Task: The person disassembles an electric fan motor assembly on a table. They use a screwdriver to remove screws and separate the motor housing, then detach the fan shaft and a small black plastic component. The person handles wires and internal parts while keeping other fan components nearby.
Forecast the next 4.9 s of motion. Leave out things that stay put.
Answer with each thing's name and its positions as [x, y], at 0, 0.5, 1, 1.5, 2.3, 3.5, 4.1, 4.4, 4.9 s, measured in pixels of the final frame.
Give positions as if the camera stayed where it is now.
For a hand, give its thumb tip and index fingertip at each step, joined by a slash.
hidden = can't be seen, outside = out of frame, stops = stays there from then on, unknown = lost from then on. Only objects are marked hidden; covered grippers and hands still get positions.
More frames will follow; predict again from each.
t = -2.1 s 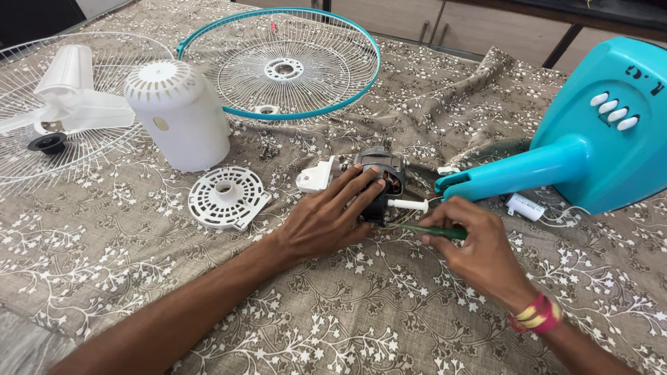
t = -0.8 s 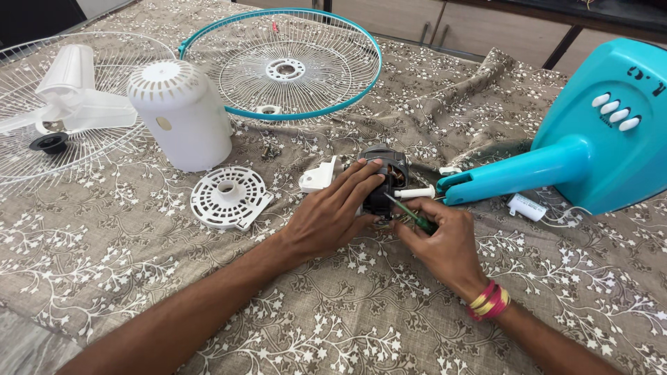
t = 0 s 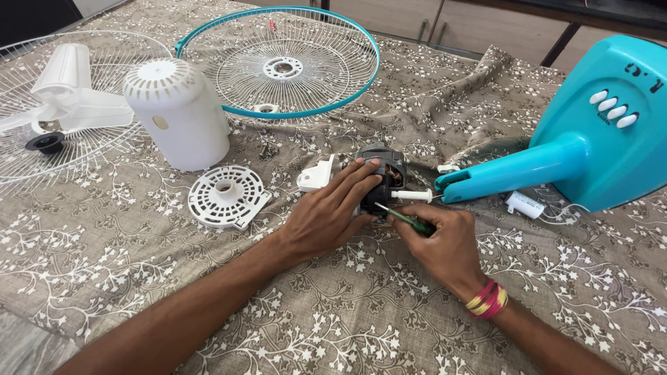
green screwdriver: [409, 220] [408, 223] [408, 225] [423, 229] [437, 211] [445, 211] [426, 222] [420, 212] [424, 214]
white knob shaft with gear and black cover plate: [409, 195] [409, 195] [409, 195] [409, 195] [409, 202] [413, 206] [408, 209] stops
left hand: [374, 216]/[373, 175] [374, 217]/[372, 176] [375, 218]/[373, 176] [374, 218]/[372, 176] [378, 226]/[390, 186] [365, 223]/[353, 199] [353, 223]/[348, 199] stops
right hand: [399, 223]/[398, 212] [395, 225]/[396, 210] [398, 228]/[399, 216] [412, 230]/[411, 217] [416, 210]/[425, 194] [424, 210]/[433, 206] [394, 225]/[414, 204] [386, 225]/[400, 196] [401, 214]/[403, 202]

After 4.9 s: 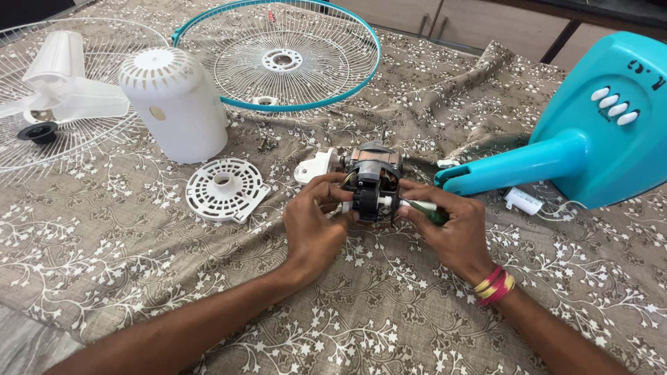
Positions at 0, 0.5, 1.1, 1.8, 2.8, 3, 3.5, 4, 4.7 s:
green screwdriver: [425, 210] [461, 209] [480, 232] [471, 211] [452, 230] [440, 235] [446, 227] [429, 251] [306, 145]
white knob shaft with gear and black cover plate: [405, 204] [425, 199] [426, 210] [416, 217] [409, 210] [413, 217] [409, 217] [387, 186] hidden
left hand: [350, 216]/[351, 198] [371, 217]/[363, 187] [407, 211]/[409, 202] [395, 225]/[400, 213] [389, 216]/[386, 210] [395, 223]/[391, 215] [391, 226]/[388, 215] [367, 196]/[368, 191] [348, 182]/[345, 180]
right hand: [402, 210]/[403, 198] [433, 203]/[434, 192] [442, 222]/[453, 197] [443, 211]/[440, 211] [410, 250]/[417, 226] [407, 249]/[409, 233] [421, 231]/[419, 233] [425, 255]/[421, 235] [299, 136]/[298, 134]

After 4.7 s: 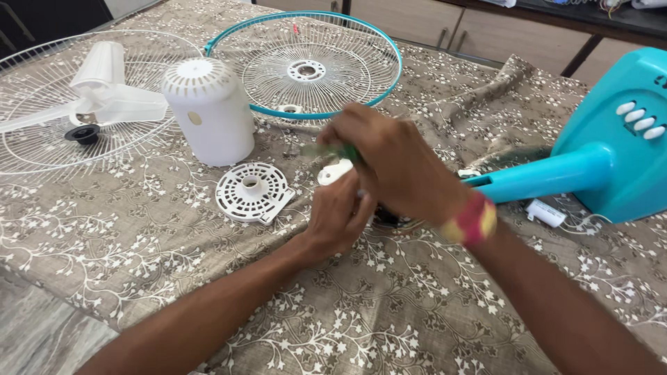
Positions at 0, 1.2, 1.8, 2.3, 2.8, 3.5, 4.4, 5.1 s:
green screwdriver: [342, 151] [305, 128] [450, 184] [432, 300] stops
white knob shaft with gear and black cover plate: hidden [362, 177] [362, 172] [384, 181] [419, 215] stops
left hand: [372, 188]/[369, 186] [353, 175]/[350, 193] [348, 165]/[353, 178] [364, 163]/[371, 192] [407, 194]/[422, 191] [407, 204]/[404, 206] [413, 217]/[407, 213] [408, 210]/[410, 222]
right hand: [331, 143]/[330, 141] [315, 139]/[314, 136] [424, 205]/[441, 191] [417, 248]/[426, 219] [429, 223]/[437, 205] [435, 219]/[439, 208] [438, 224]/[436, 211] [439, 223]/[436, 204]

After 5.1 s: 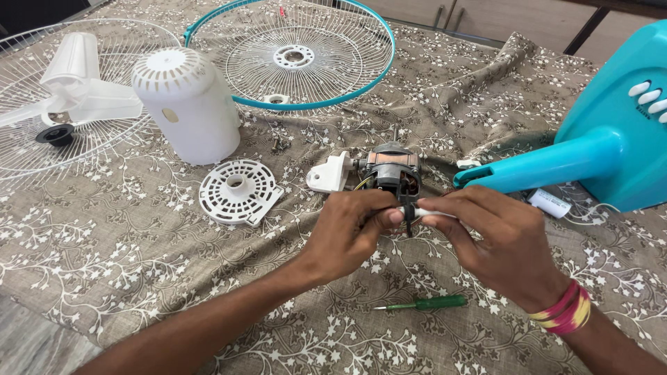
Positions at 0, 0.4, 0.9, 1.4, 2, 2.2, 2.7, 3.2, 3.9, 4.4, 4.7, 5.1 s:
white knob shaft with gear and black cover plate: [412, 214] [411, 217] [412, 216] [420, 214] [412, 214] [415, 213] [411, 212] [412, 217] [412, 222] [411, 230] [411, 223] [410, 229]
left hand: [396, 206]/[399, 218] [389, 221]/[394, 211] [394, 218]/[396, 218] [393, 217]/[401, 213] [392, 215]/[394, 212] [393, 215]/[395, 209] [393, 216]/[391, 214] [395, 220]/[391, 218] [397, 222]/[393, 220] [394, 233]/[390, 231] [390, 222]/[391, 218] [394, 230]/[392, 226]
right hand: [429, 220]/[424, 200] [423, 213]/[427, 220] [421, 221]/[424, 209] [421, 231]/[424, 195] [423, 222]/[424, 209] [426, 230]/[428, 199] [429, 222]/[428, 213] [433, 208]/[428, 215] [429, 211]/[424, 224] [428, 238]/[432, 227] [422, 239]/[420, 198] [427, 235]/[425, 220]

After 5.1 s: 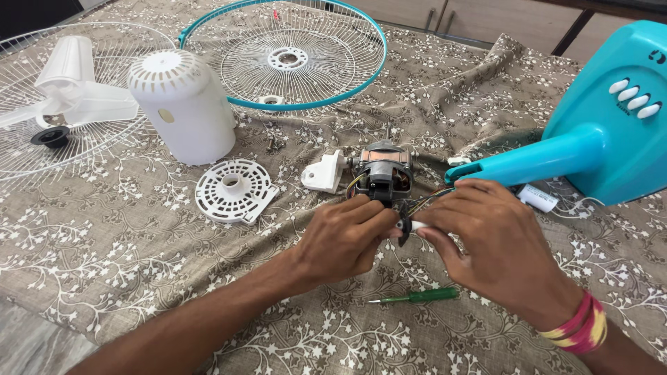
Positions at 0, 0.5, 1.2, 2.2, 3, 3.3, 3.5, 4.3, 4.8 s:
white knob shaft with gear and black cover plate: [407, 226] [407, 225] [403, 218] [384, 239] [410, 212] [414, 206] [419, 204] [423, 202] [429, 196]
left hand: [392, 228]/[389, 224] [393, 225]/[386, 239] [370, 179]/[392, 240] [353, 180]/[385, 220] [369, 188]/[377, 198] [379, 227]/[379, 188] [385, 211]/[385, 192] [387, 210]/[378, 185] [391, 205]/[395, 183]
right hand: [424, 232]/[422, 217] [443, 235]/[420, 213] [429, 224]/[423, 206] [409, 247]/[402, 224] [428, 221]/[427, 205] [430, 216]/[429, 198] [434, 213]/[433, 194] [440, 211]/[439, 195] [442, 203]/[440, 187]

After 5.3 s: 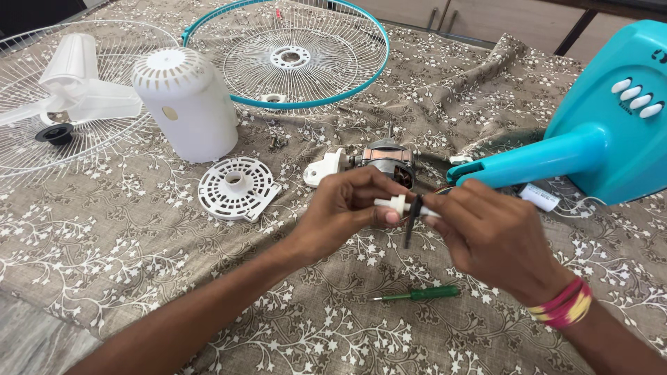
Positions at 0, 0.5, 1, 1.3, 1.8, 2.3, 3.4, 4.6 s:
white knob shaft with gear and black cover plate: [415, 209] [410, 212] [414, 179] [406, 186] [408, 184] [401, 187] [422, 223] [422, 227]
left hand: [392, 214]/[401, 196] [397, 224]/[400, 200] [366, 172]/[373, 154] [375, 189]/[383, 171] [374, 183]/[373, 168] [378, 193]/[386, 173] [398, 222]/[399, 200] [396, 227]/[402, 204]
right hand: [431, 221]/[432, 198] [419, 222]/[425, 207] [431, 200]/[432, 177] [425, 208]/[422, 184] [434, 209]/[435, 180] [435, 203]/[433, 183] [468, 251]/[414, 207] [460, 272]/[422, 211]

